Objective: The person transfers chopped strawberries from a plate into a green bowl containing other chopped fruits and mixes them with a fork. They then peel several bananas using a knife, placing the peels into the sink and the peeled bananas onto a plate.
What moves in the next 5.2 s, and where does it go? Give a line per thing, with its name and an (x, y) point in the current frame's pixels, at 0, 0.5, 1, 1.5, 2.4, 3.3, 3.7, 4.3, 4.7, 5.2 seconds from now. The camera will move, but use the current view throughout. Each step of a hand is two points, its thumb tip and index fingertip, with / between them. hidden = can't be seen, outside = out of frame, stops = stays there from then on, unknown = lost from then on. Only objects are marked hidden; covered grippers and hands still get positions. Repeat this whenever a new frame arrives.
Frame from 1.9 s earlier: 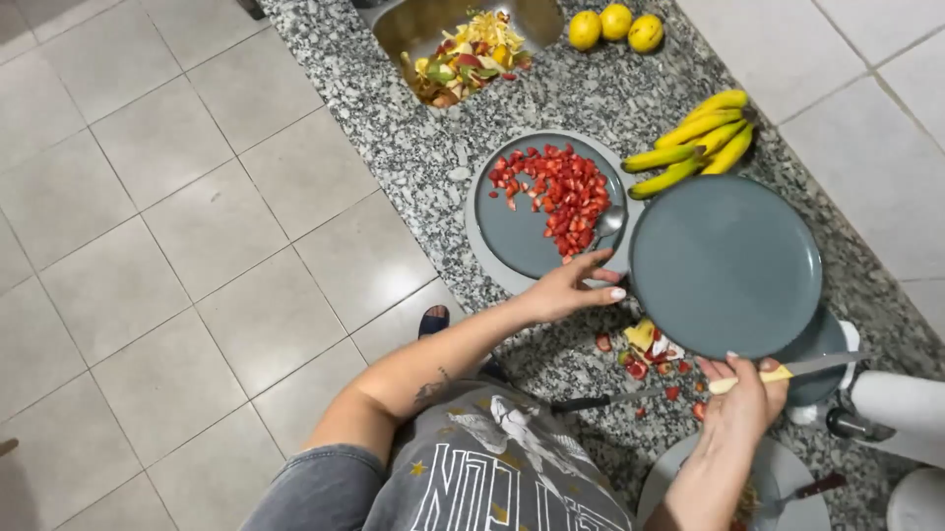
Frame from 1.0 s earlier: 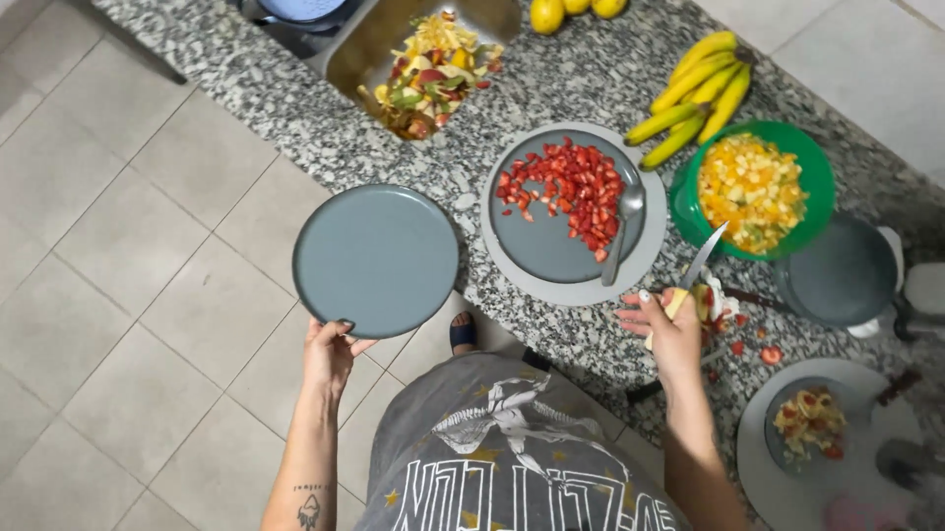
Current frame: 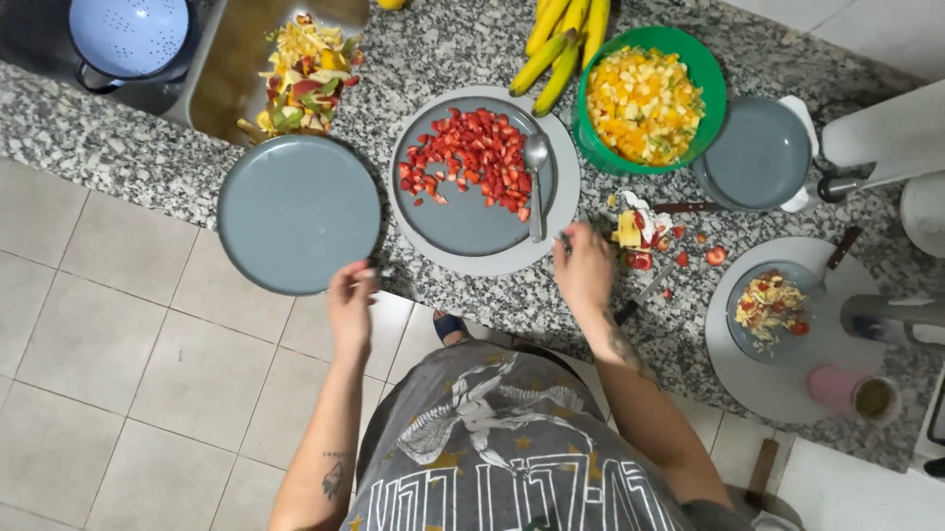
gray-blue plate for strawberries: (474, 176) (471, 177) (482, 180) (544, 120) (611, 114) (623, 128) (630, 139) (630, 139) (623, 134) (617, 132)
metal spoon: (536, 184) (561, 187) (609, 201) (658, 174) (687, 148) (742, 109) (720, 117) (689, 94) (710, 113) (722, 104)
left hand: (370, 272)/(364, 266) (433, 245)/(421, 243) (444, 252)/(435, 235) (494, 216)/(472, 197) (556, 186)/(545, 160) (563, 196)/(556, 169) (567, 202)/(561, 176) (568, 201)/(560, 176) (566, 198)/(557, 170) (555, 197)/(547, 172)
right hand: (554, 244)/(568, 237) (563, 219)/(564, 204) (623, 226)/(610, 209) (678, 194)/(665, 185) (696, 169)/(683, 164) (746, 124)/(731, 124) (720, 134)/(706, 131) (683, 107)/(671, 104) (699, 137)/(682, 120) (723, 132)/(712, 114)

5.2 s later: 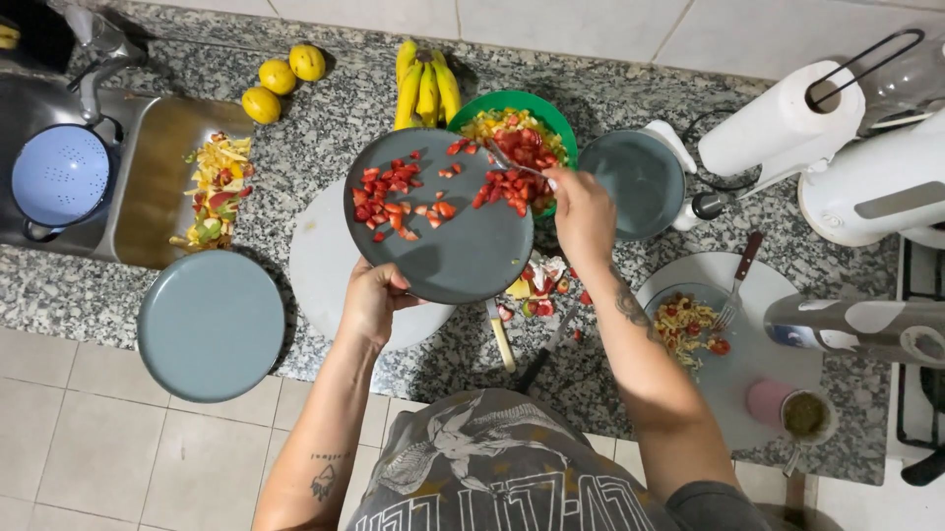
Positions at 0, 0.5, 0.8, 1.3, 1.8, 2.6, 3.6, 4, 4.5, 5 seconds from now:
metal spoon: (532, 171) (533, 177) (538, 204) (482, 180) (525, 188) (486, 219) (508, 188) (458, 188) (455, 202) (525, 184)
right hand: (559, 188)/(543, 175) (562, 193)/(544, 181) (562, 208)/(550, 207) (511, 188)/(498, 184) (547, 195)/(535, 190) (515, 228)/(503, 224) (532, 196)/(519, 191) (482, 196)/(473, 192) (493, 216)/(473, 205) (549, 199)/(530, 182)

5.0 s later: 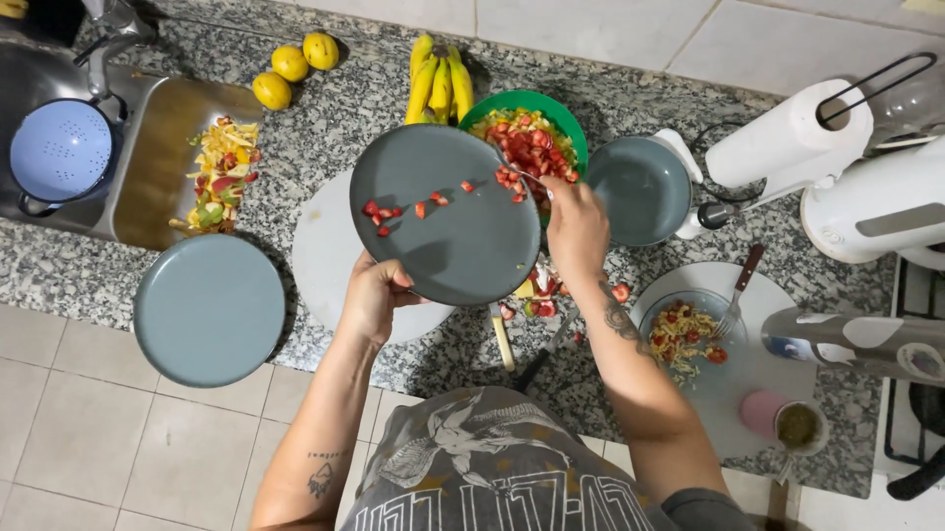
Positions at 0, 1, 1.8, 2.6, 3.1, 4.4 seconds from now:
gray-blue plate for strawberries: (444, 214) (436, 210) (444, 215) (441, 215) (423, 231) (378, 265)
metal spoon: (536, 183) (528, 192) (515, 192) (502, 189) (541, 171) (557, 110)
left hand: (407, 280)/(404, 250) (400, 277)/(396, 249) (406, 282)/(402, 255) (406, 282)/(402, 253) (383, 303)/(380, 270) (349, 327)/(355, 358)
right hand: (559, 200)/(541, 181) (549, 205)/(534, 193) (539, 206)/(523, 197) (531, 205)/(511, 191) (566, 190)/(552, 179) (583, 138)/(577, 123)

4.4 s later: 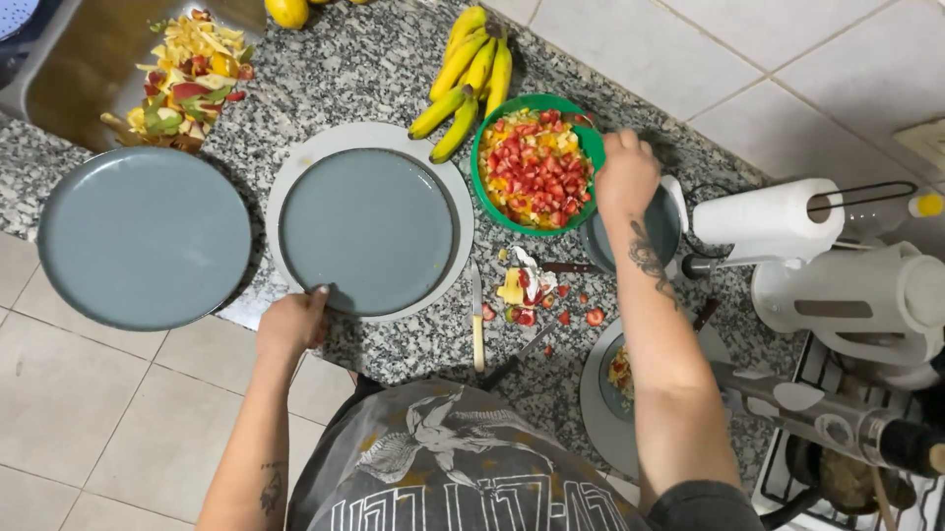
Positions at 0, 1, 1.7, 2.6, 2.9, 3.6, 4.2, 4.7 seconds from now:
metal spoon: (594, 127) (602, 154) (585, 124) (557, 102) hidden hidden (616, 180) (579, 203)
left hand: (328, 293)/(325, 327) (497, 200)/(469, 159) stops
right hand: (609, 162)/(609, 145) (627, 175)/(614, 160) (610, 136)/(596, 129) (588, 122)/(562, 107) (530, 145)/(526, 150) (512, 133)/(508, 144) (646, 180)/(642, 189) (599, 208)/(591, 203)

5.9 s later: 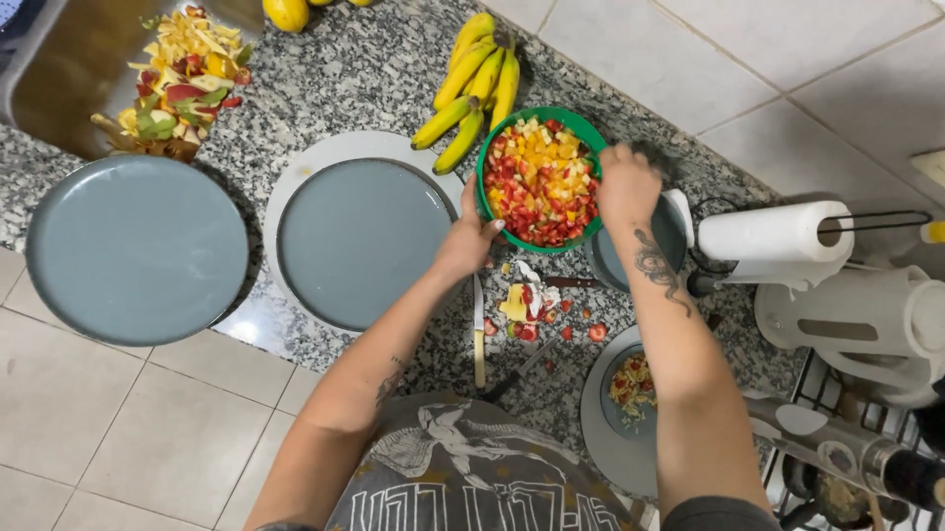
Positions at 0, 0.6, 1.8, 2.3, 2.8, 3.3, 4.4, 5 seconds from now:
metal spoon: (595, 177) (611, 149) (572, 127) (580, 167) (549, 128) (571, 158) (539, 199) (577, 170)
right hand: (604, 191)/(609, 164) (630, 164)/(627, 160) (592, 141)/(581, 130) (599, 182)/(586, 177) (567, 131)/(555, 134) (593, 167)/(584, 161) (547, 198)/(540, 201) (599, 167)/(592, 167)

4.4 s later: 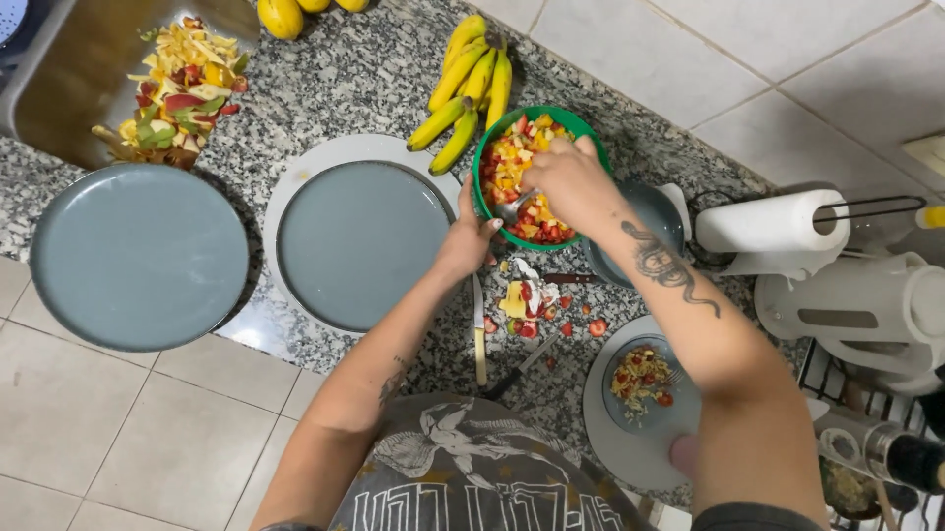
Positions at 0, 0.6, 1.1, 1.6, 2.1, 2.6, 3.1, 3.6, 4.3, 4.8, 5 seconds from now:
metal spoon: (530, 195) (567, 165) (536, 196) (581, 203) (559, 213) (565, 162) (574, 205) (572, 143) (595, 219) (565, 213) (558, 197)
right hand: (538, 193)/(531, 196) (589, 161)/(581, 161) (548, 192)/(548, 193) (593, 188)/(594, 194) (570, 192)/(573, 199) (588, 164)/(580, 156) (588, 229)/(583, 212) (583, 155)/(576, 146) (605, 227)/(612, 221) (569, 209)/(574, 210) (559, 194)/(563, 193)

